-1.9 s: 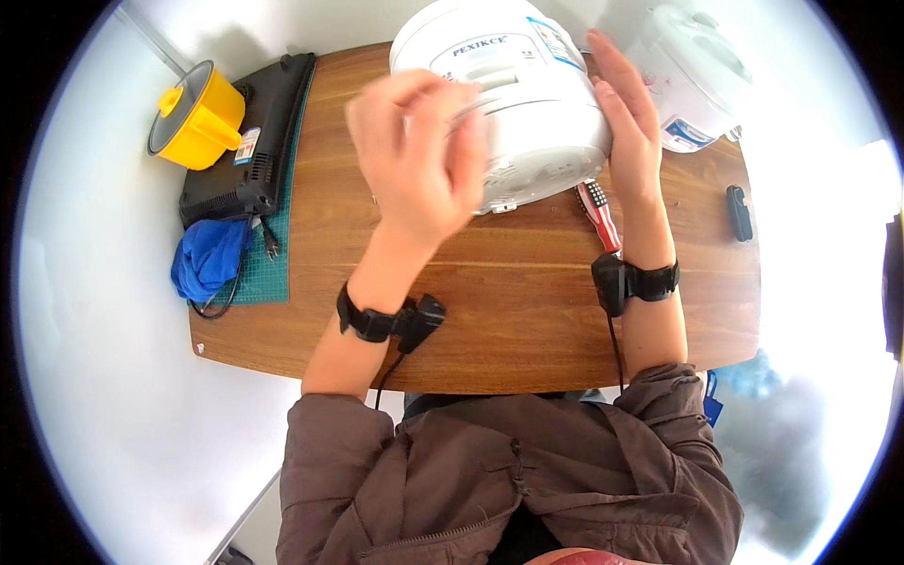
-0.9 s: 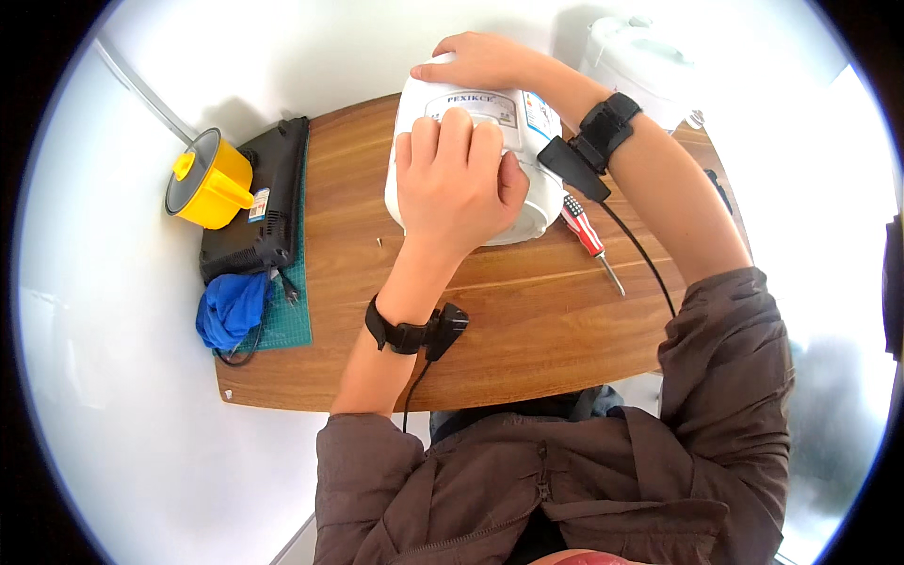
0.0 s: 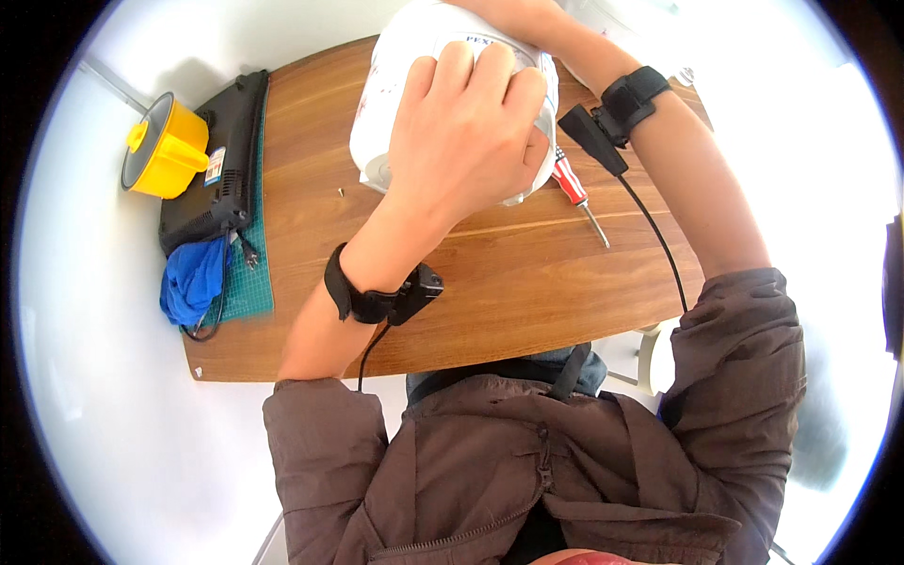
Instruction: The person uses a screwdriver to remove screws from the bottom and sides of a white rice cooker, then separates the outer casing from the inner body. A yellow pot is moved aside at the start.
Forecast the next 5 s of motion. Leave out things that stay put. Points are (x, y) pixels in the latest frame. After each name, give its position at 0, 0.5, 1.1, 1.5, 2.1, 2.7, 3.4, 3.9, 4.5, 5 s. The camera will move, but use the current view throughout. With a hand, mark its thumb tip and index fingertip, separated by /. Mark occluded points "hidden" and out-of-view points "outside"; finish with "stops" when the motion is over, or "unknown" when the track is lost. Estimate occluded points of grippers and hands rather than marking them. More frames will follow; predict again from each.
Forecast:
white PEXIKCE rice cooker: (453, 96) (458, 113) (465, 113) (462, 117) (466, 118) (467, 110) (472, 104) (448, 95) stops
left hand: (512, 118)/(515, 103) (411, 150)/(383, 111) (436, 157)/(371, 115) (438, 161)/(372, 116) (501, 178)/(404, 84) (503, 155)/(382, 71) (488, 159)/(387, 73) (469, 145)/(365, 73) (474, 154)/(377, 79) (476, 154)/(377, 77)
right hand: outside outside outside outside/(480, 3) outside/(497, 7) outside/(510, 9) (513, 10)/outside (459, 85)/(454, 27) (468, 85)/(461, 30) (478, 77)/(458, 33)

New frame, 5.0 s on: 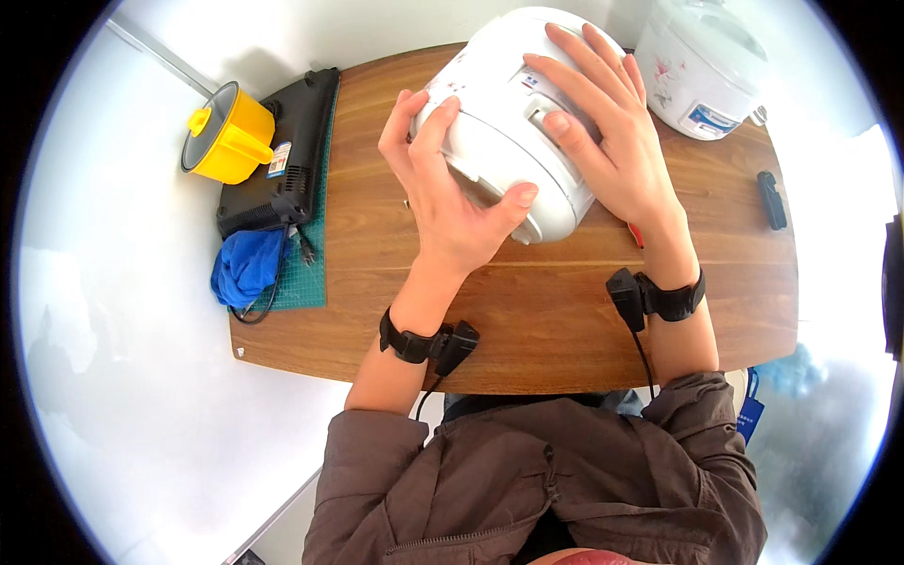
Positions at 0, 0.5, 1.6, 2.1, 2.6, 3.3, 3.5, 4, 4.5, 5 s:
white PEXIKCE rice cooker: (517, 123) (527, 118) (568, 142) (586, 154) (574, 160) (559, 151) (556, 150) (572, 158) stops
stars-and-stripes screwdriver: (636, 233) (636, 233) (636, 233) (636, 233) (636, 233) (636, 233) (636, 233) (636, 233) (651, 246) (835, 288)
left hand: (543, 188)/(447, 99) (544, 198)/(441, 102) (544, 157)/(534, 145) (570, 136)/(568, 139) (548, 142)/(548, 135) (531, 161)/(539, 152) (522, 165)/(536, 149) (534, 159)/(539, 151) (528, 157)/(535, 151) (522, 158)/(528, 151)
right hand: (550, 108)/(531, 58) (623, 85)/(586, 61) (541, 44)/(529, 24) (586, 9)/(598, 23) (564, 10)/(575, 29) (563, 11)/(571, 31) (555, 22)/(565, 32) (664, 50)/(669, 53) (637, 189)/(652, 155) unknown

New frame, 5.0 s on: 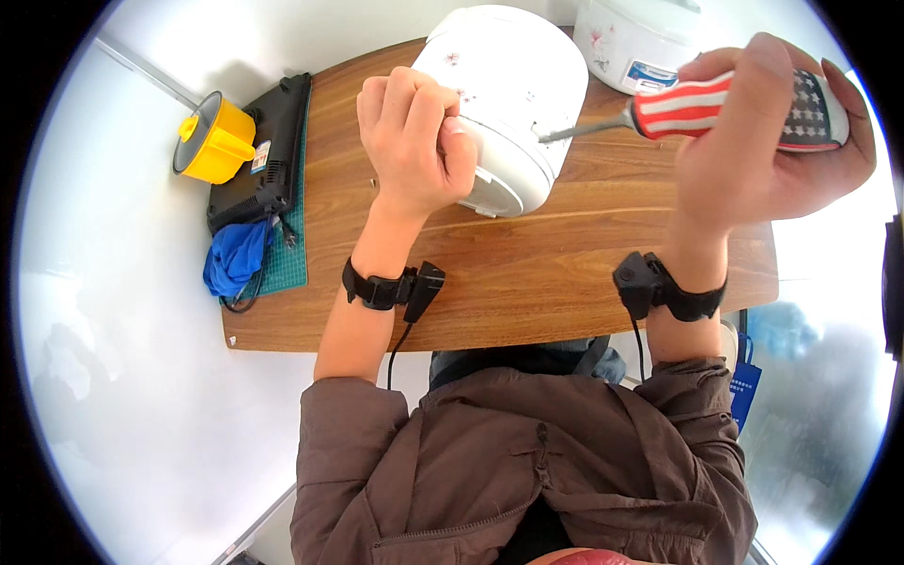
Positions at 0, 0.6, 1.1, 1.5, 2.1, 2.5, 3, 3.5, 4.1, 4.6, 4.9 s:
white PEXIKCE rice cooker: (494, 109) (492, 104) (486, 105) (477, 107) (477, 107) (464, 104) (483, 96) (482, 101) (485, 106) stops
stars-and-stripes screwdriver: (699, 113) (564, 63) (510, 90) (444, 94) (453, 36) (236, 160) (524, 5) (674, 140) (659, 179) (680, 170) (673, 171)
left hand: (453, 117)/(455, 110) (457, 121)/(460, 110) (461, 121)/(463, 110) (463, 126)/(464, 113) (465, 133)/(469, 115) (468, 121)/(472, 100) (467, 120)/(471, 107) (397, 108)/(401, 101) (394, 62)/(401, 47) (504, 59)/(509, 14) (492, 54)/(498, 12)
right hand: (758, 34)/(816, 58) outside (574, 26)/outside (533, 13)/outside outside (464, 46)/outside outside (718, 111)/(753, 119) (661, 183)/(729, 192) (687, 145)/(720, 162) (674, 141)/(704, 158)

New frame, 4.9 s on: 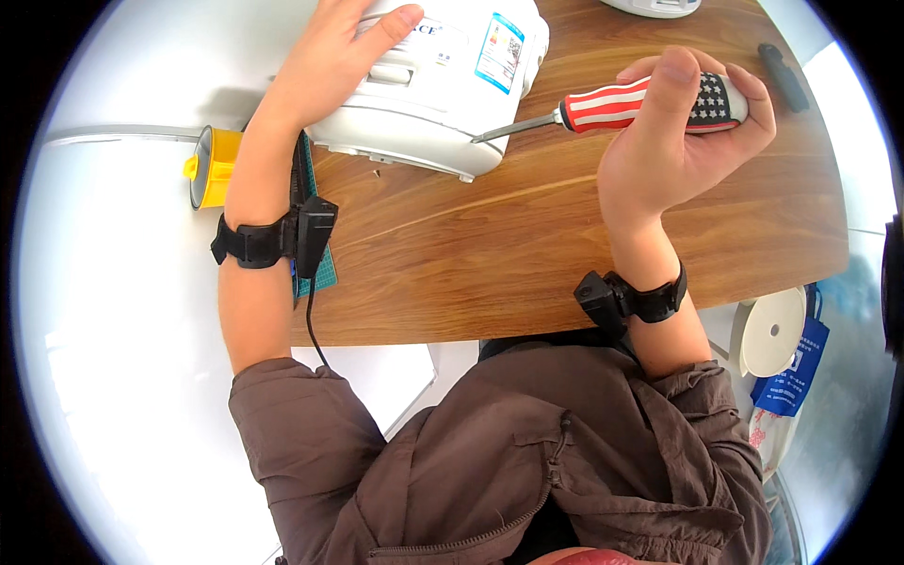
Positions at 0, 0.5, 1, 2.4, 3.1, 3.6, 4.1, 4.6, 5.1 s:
white PEXIKCE rice cooker: (429, 76) (430, 75) (424, 79) (429, 101) (406, 109) (421, 108) (432, 115) (433, 120) (408, 110)
stars-and-stripes screwdriver: (614, 109) (608, 111) (594, 167) (554, 207) (553, 216) (557, 214) (550, 205) (546, 188) (585, 196)
left hand: (409, 13)/outside (410, 3)/outside (408, 3)/outside (336, 23)/(378, 43) (314, 33)/(357, 40) (329, 27)/(375, 43) (378, 12)/(410, 11) (377, 12)/(410, 25) (331, 26)/(376, 33)
right hand: (675, 55)/(728, 74) (675, 88)/(757, 107) (624, 240)/(664, 157) (589, 248)/(569, 194) (581, 249)/(565, 196) (588, 247)/(571, 200) (574, 221)/(558, 196) (575, 203)/(552, 173) (605, 213)/(598, 185)

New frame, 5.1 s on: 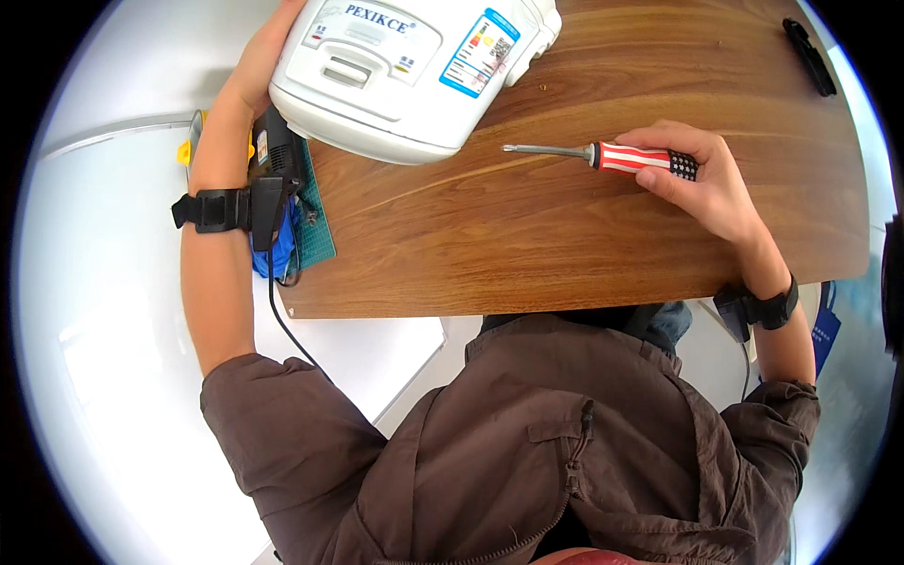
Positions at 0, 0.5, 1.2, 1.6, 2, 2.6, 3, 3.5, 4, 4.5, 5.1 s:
white PEXIKCE rice cooker: (404, 61) (393, 47) (433, 21) (429, 13) (466, 16) (479, 10) (462, 20) (467, 21) outside outside outside
stars-and-stripes screwdriver: (610, 157) (582, 109) (575, 117) (574, 104) stops
left hand: outside outside outside outside (394, 78)/(320, 59) (415, 71)/(356, 52) (441, 77)/(351, 54) (434, 81)/(363, 66) (425, 57)/(363, 67) outside/(366, 14) outside
right hand: (633, 179)/(624, 147) (623, 112)/(614, 98) (619, 130)/(603, 96) outside outside outside outside outside outside outside unknown

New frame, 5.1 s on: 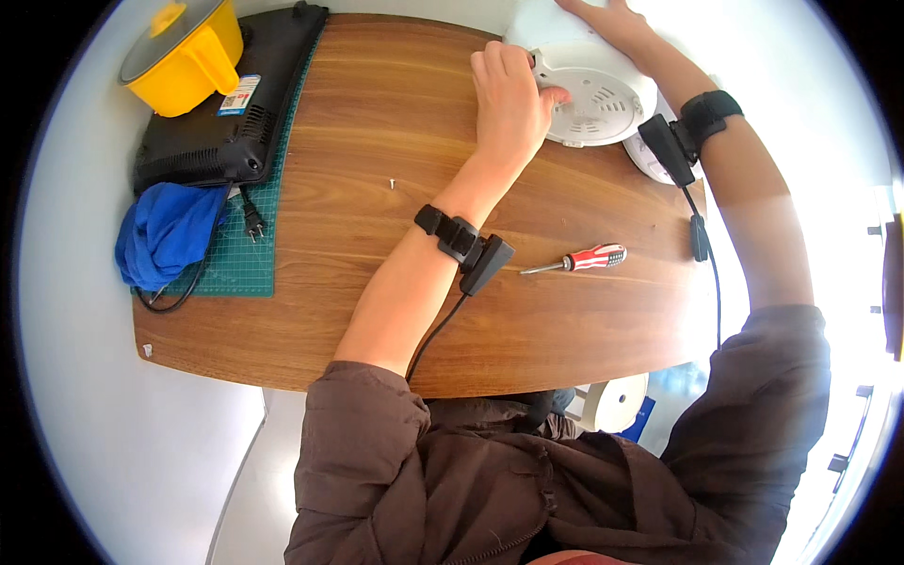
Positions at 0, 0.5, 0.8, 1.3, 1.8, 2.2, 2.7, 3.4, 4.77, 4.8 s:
white PEXIKCE rice cooker: (582, 65) (584, 75) (580, 79) (583, 91) (575, 83) (574, 84) (572, 83) (576, 80) (568, 62) (568, 62)
left hand: (569, 93)/(533, 67) (553, 85)/(531, 77) (549, 86)/(533, 81) (553, 91)/(547, 88) (542, 82)/(532, 77) (542, 84)/(533, 83) (539, 84)/(531, 83) (551, 90)/(517, 70) (545, 98)/(479, 19) (545, 96)/(479, 16)
right hand: outside/(620, 3) (562, 0)/outside (562, 5)/outside outside outside outside outside outside (577, 130)/(610, 106) (576, 131)/(608, 106)

